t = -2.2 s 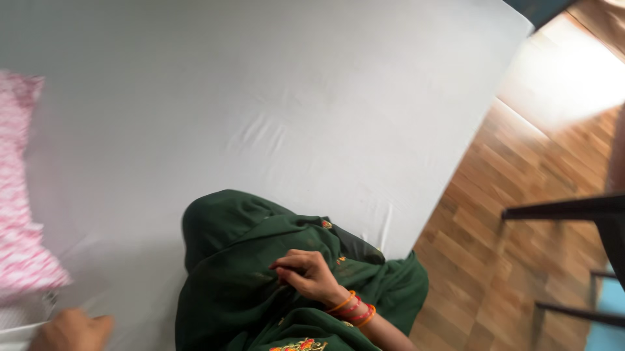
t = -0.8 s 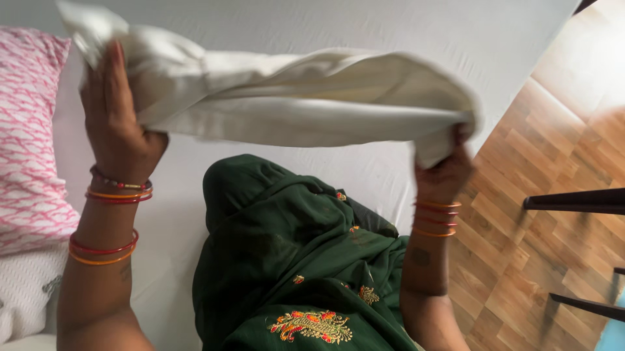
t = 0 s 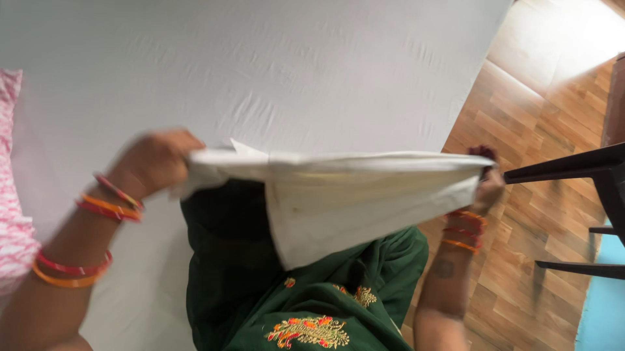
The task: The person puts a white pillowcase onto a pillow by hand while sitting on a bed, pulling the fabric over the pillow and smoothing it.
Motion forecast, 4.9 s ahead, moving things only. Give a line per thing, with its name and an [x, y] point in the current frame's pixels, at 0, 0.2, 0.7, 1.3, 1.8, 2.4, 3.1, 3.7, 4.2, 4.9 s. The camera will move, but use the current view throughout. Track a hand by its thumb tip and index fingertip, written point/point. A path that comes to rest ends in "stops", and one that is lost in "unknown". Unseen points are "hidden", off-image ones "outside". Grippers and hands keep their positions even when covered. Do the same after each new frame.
white pillowcase: [337, 195] [355, 168] [339, 168] [307, 197] [307, 201] [334, 198] [357, 166] [404, 167] [367, 175] [359, 166]
left hand: [181, 154]/[203, 147] [127, 100]/[147, 81] [147, 121]/[171, 110] [188, 140]/[202, 133] [191, 150]/[192, 171] [254, 193]/[262, 187] [304, 211]/[283, 182] [324, 156]/[334, 152] [290, 149]/[301, 153] [289, 162]/[300, 153]
right hand: [492, 162]/[486, 149] [593, 131]/[587, 114] [526, 34]/[572, 14] [266, 251]/[254, 231] [251, 297]/[239, 248] [313, 216]/[307, 224] [449, 142]/[436, 140] [526, 176]/[509, 161] [343, 178]/[353, 152] [354, 185]/[359, 169]

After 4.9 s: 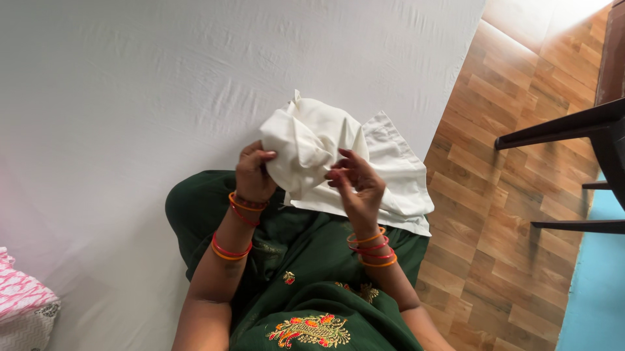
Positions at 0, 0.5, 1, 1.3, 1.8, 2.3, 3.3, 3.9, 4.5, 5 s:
white pillowcase: [342, 151] [346, 155] [342, 166] [316, 163] [406, 249] [314, 102] [307, 126] [313, 150] [228, 109] outside
left hand: [267, 152]/[279, 142] [296, 161]/[271, 126] [259, 143]/[262, 142] [226, 120]/[215, 135] [225, 244]/[201, 254] [228, 131]/[225, 137] [218, 128]/[170, 110] [270, 265]/[289, 254] [82, 64]/[89, 48] [95, 98]/[99, 69]
right hand: [337, 172]/[341, 155] [347, 186]/[348, 174] [352, 229]/[368, 189] [420, 215]/[421, 198] outside [346, 87]/[362, 52] [331, 205]/[324, 203] [351, 164]/[334, 165] [407, 79]/[387, 87] outside

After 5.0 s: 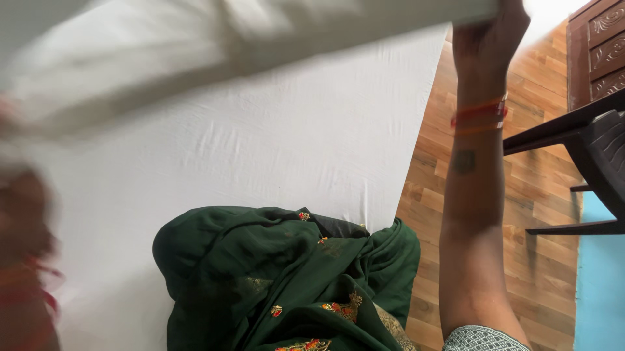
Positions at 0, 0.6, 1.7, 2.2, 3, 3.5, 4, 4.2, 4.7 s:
white pillowcase: [225, 44] [298, 148] [334, 136] stops
cream pillow: hidden hidden hidden [28, 334] [211, 177] [197, 164] [153, 222] [191, 220] [176, 246]
left hand: [70, 144]/[73, 118] [224, 227]/[234, 215] [109, 252]/[99, 253] [182, 265]/[169, 279] [78, 104]/[5, 74] [60, 139]/[47, 146] [84, 208]/[49, 180] [108, 209]/[63, 173] [214, 137]/[202, 157]
right hand: [497, 5]/[485, 14] [408, 154]/[415, 155] [285, 179]/[292, 159] [287, 175]/[293, 156] [311, 176]/[300, 182] [313, 178]/[298, 181] [306, 181]/[305, 171] [272, 203]/[264, 191] [287, 184]/[295, 170]

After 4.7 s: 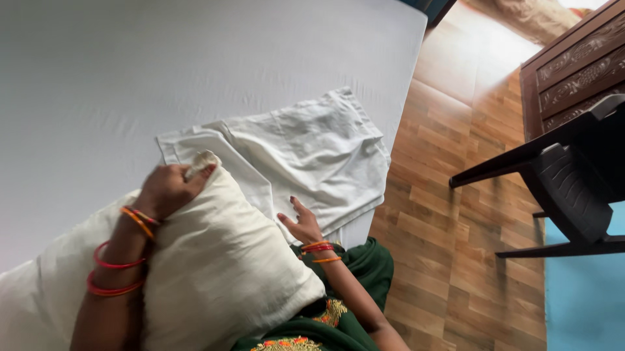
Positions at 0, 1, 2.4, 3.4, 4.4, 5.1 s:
white pillowcase: [293, 161] [295, 159] [304, 150] [315, 166] [317, 162] [325, 164]
cream pillow: [171, 278] [167, 279] [185, 265] [163, 285] [162, 248] [155, 263]
left hand: [210, 170]/[198, 189] [229, 169]/[210, 191] [321, 199]/[320, 189] [243, 153]/[245, 149] [291, 273]/[306, 227] [307, 269]/[311, 263]
right hand: [280, 213]/[287, 199] [263, 228]/[267, 226] [305, 221]/[302, 213] [327, 243]/[316, 236] [335, 212]/[331, 210] [326, 213]/[323, 207]

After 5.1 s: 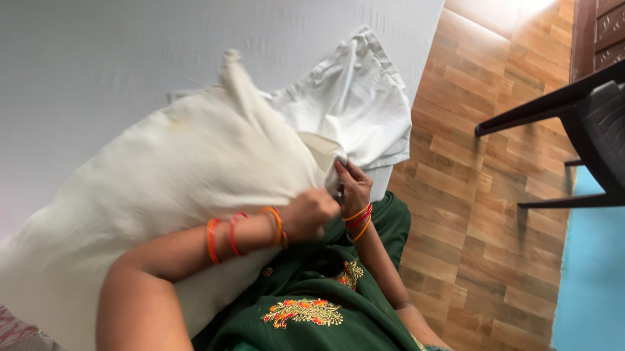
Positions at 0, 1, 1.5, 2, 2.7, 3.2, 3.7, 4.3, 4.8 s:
white pillowcase: [342, 112] [332, 110] [329, 107] [327, 105] [340, 103] [349, 106] [326, 107] [313, 101] [305, 99]
cream pillow: [166, 210] [164, 229] [151, 230] [157, 233] [162, 232] [170, 222] [167, 217] [160, 223] [168, 224]
left hand: [320, 221]/[325, 215] [261, 127]/[242, 117] [259, 128]/[245, 128] [260, 123]/[244, 126] [282, 142]/[277, 139] [294, 130]/[296, 123] [265, 110]/[261, 109] [250, 92]/[243, 89] [229, 97]/[213, 95]
right hand: [341, 165]/[338, 159] [316, 153]/[326, 144] [290, 146]/[296, 141] [297, 153]/[303, 151] [318, 94]/[314, 95] [293, 119]/[294, 112] [278, 146]/[276, 126] [322, 169]/[341, 159] [326, 172]/[325, 175]

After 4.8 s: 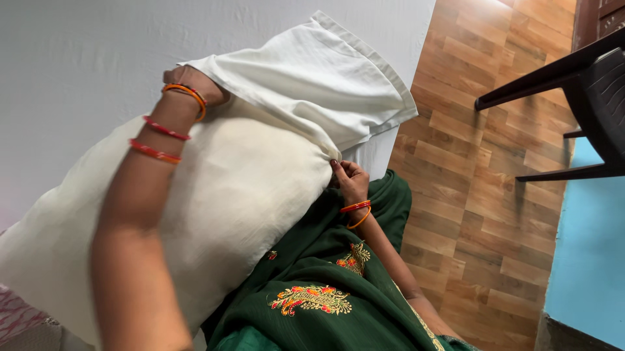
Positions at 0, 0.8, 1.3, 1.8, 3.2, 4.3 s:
white pillowcase: [312, 86] [310, 92] [307, 105] [302, 109] [319, 136] [279, 101]
cream pillow: [176, 219] [149, 221] [159, 230] [164, 226] [165, 238] [159, 206]
left hand: [233, 86]/[215, 83] [282, 159]/[283, 142] [235, 102]/[226, 99] [248, 122]/[226, 111] [300, 185]/[301, 177] [279, 171]/[260, 131]
right hand: [334, 162]/[333, 165] [293, 151]/[294, 167] [287, 189]/[289, 197] [303, 118]/[309, 103] [205, 145]/[186, 143] [304, 170]/[292, 165]

